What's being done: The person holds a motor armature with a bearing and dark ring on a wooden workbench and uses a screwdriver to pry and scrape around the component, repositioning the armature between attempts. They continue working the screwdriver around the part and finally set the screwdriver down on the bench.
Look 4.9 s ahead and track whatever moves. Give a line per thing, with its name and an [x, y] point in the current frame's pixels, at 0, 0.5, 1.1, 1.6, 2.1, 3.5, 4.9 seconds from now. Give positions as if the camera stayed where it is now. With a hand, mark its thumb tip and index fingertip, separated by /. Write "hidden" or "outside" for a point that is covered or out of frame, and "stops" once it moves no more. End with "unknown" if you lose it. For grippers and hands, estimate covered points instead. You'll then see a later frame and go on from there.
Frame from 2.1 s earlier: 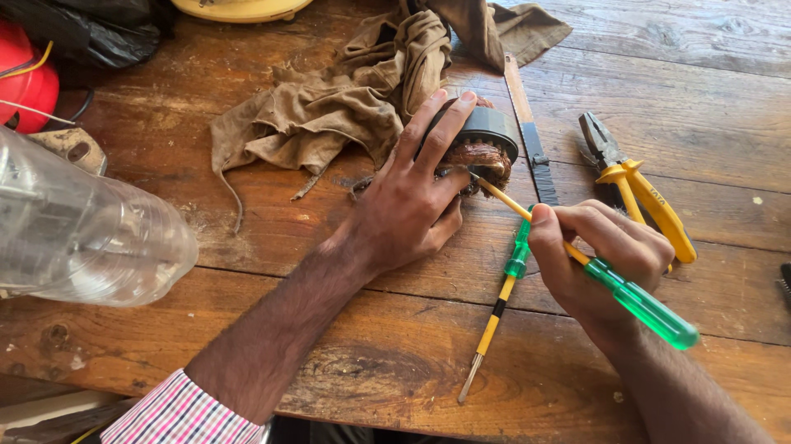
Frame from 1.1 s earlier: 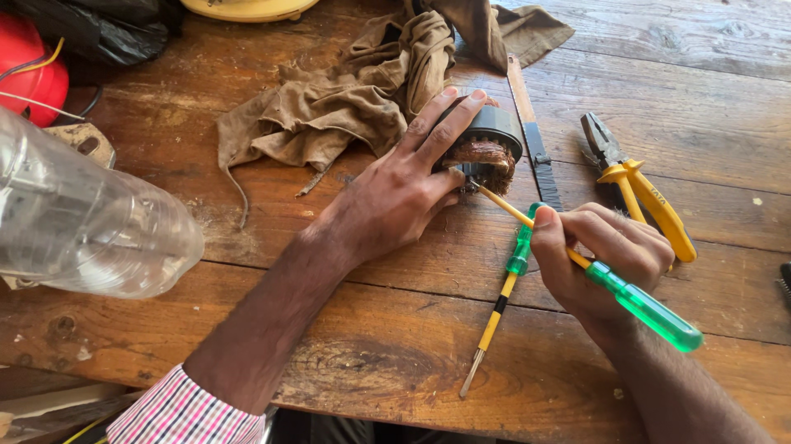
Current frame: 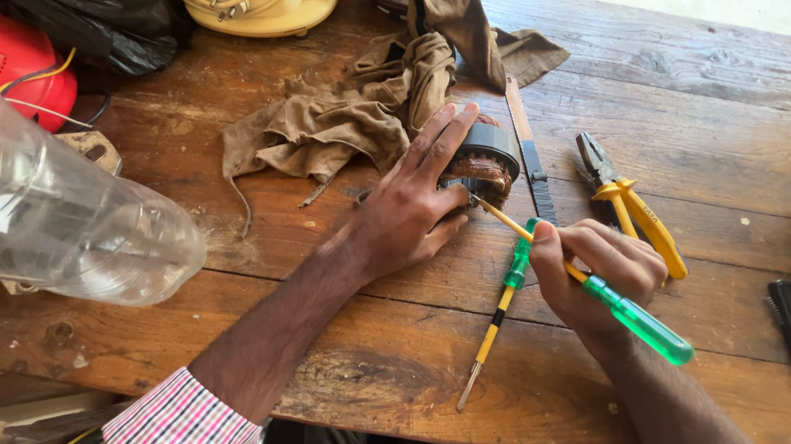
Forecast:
green-handled screwdriver with plain yellow shaft: [581, 276] [579, 277] [568, 264] [578, 254] [547, 269] [610, 239] [594, 232]
left hand: [463, 221]/[458, 205] [461, 210]/[454, 202] [463, 211]/[437, 206] [468, 212]/[460, 119] [473, 220]/[457, 118] [487, 229]/[471, 131] [482, 225]/[494, 138]
right hand: [545, 221]/[549, 240] [542, 220]/[547, 238] [527, 216]/[533, 229] [519, 233]/[532, 210] [501, 236]/[506, 216] [559, 216]/[535, 240] [560, 212]/[541, 231]

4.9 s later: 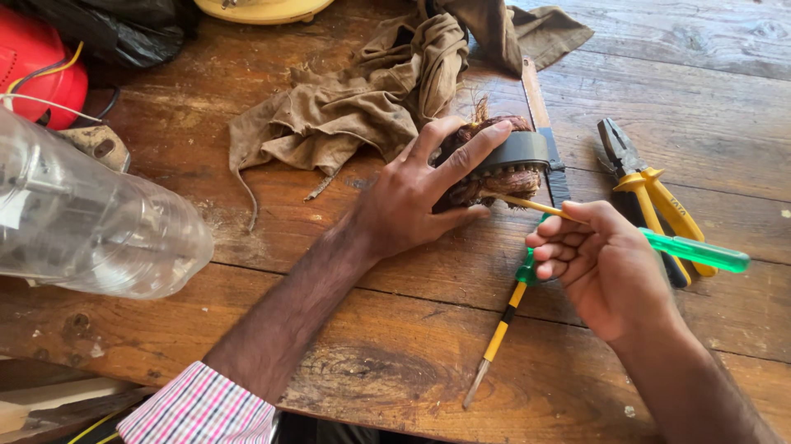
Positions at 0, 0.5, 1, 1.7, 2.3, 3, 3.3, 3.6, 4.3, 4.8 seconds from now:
green-handled screwdriver with plain yellow shaft: [612, 229] [622, 228] [618, 213] [618, 226] [601, 268] [575, 282] [550, 297] [527, 306] [558, 290] [558, 285]
left hand: [489, 222]/[500, 131] [490, 218]/[487, 115] [489, 213]/[490, 119] [491, 214]/[488, 115] [487, 217]/[487, 120] [482, 221]/[506, 148] [488, 222]/[504, 140] [495, 221]/[505, 138] [489, 210]/[487, 121] [486, 217]/[506, 138]
right hand: [575, 208]/[553, 227] [572, 202]/[550, 226] [575, 194]/[537, 224] [568, 205]/[539, 229] [543, 218]/[535, 212] [524, 237]/[522, 219] [515, 248]/[516, 229] [502, 262]/[507, 235] [515, 236]/[512, 214] [514, 231]/[509, 214]

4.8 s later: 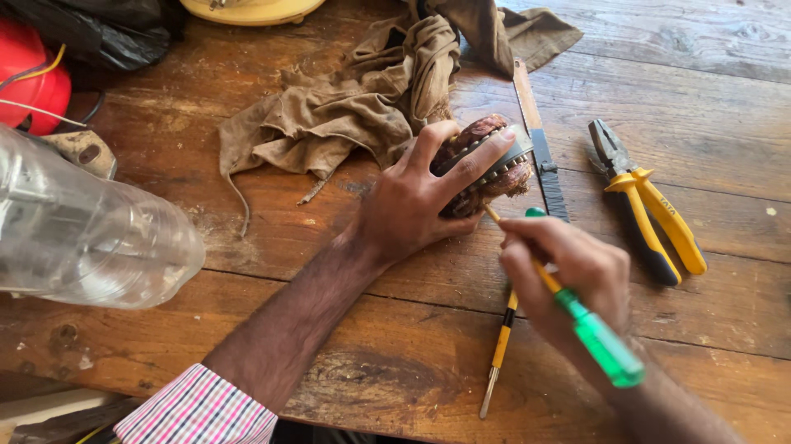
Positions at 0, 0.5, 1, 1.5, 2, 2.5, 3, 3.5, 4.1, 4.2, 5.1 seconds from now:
green-handled screwdriver with plain yellow shaft: [556, 289] [521, 307] [503, 313] [536, 302] [504, 302] [516, 301] [518, 295] [543, 323] [631, 253] [631, 242] [622, 248]
left hand: [483, 220]/[504, 143] [486, 217]/[494, 130] [485, 215]/[486, 122] [488, 218]/[484, 123] [486, 211]/[482, 115] [491, 204]/[481, 110] [494, 205]/[488, 107] [483, 211]/[483, 121] [477, 219]/[491, 202] [474, 230]/[484, 203] [462, 201]/[443, 206]
right hand: [512, 235]/[506, 218] [495, 272]/[493, 235] [488, 285]/[480, 244] [498, 267]/[483, 243] [503, 282]/[476, 242] [497, 264]/[489, 233] [501, 256]/[498, 235] [515, 268]/[509, 265] [618, 197]/[605, 174] [623, 197]/[605, 171] [608, 209]/[588, 185]

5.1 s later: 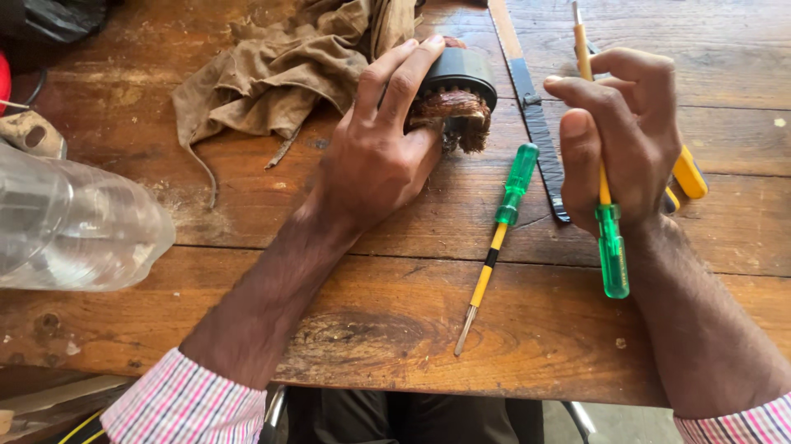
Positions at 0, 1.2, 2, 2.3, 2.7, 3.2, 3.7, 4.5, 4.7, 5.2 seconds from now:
motor armature with dark ring and copper windings: [451, 91] [449, 102] [442, 118] [447, 113] [443, 106] [441, 112] [442, 110] [419, 114] stops
green-handled screwdriver with plain yellow shaft: [598, 154] [591, 161] [582, 155] [578, 156] [575, 155] [583, 163] [583, 162] [575, 159] [569, 159] [560, 164]
left hand: [431, 132]/[412, 141] [421, 100]/[419, 81] [466, 153]/[446, 156] [449, 132]/[443, 49] [424, 119]/[412, 51] [413, 107]/[427, 70] [426, 113]/[437, 85] [382, 80]/[412, 75] [391, 73]/[412, 73] [389, 86]/[415, 69]
right hand: [578, 110]/[559, 89] [557, 100]/[547, 84] [555, 98]/[546, 85] [548, 98]/[540, 83] [545, 97]/[531, 79] [551, 106]/[541, 84] [552, 105]/[541, 86] [544, 103]/[534, 90] [537, 104]/[528, 90] [524, 107]/[516, 89]

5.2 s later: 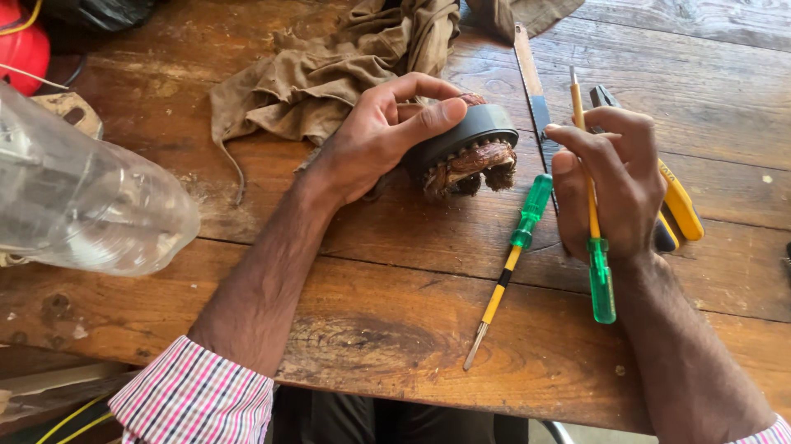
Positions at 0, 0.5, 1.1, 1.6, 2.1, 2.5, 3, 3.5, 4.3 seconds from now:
green-handled screwdriver with plain yellow shaft: [591, 200] [599, 203] [600, 205] [601, 204] [602, 204] [612, 182] [687, 82] [676, 80] [641, 73]
left hand: [448, 114]/[461, 100] [457, 117]/[434, 149] [453, 121]/[470, 120] [447, 121]/[479, 119] [450, 125]/[441, 112] [465, 120]/[430, 83] [488, 178]/[473, 61] [482, 178]/[484, 105] [498, 170]/[466, 105]
right hand: [562, 145]/[555, 129] [569, 145]/[562, 132] [568, 153]/[564, 136] [574, 153]/[569, 138] [570, 151]/[566, 131] [589, 127]/[609, 105] [619, 110]/[624, 127] [607, 123]/[610, 130] [588, 125]/[597, 127]

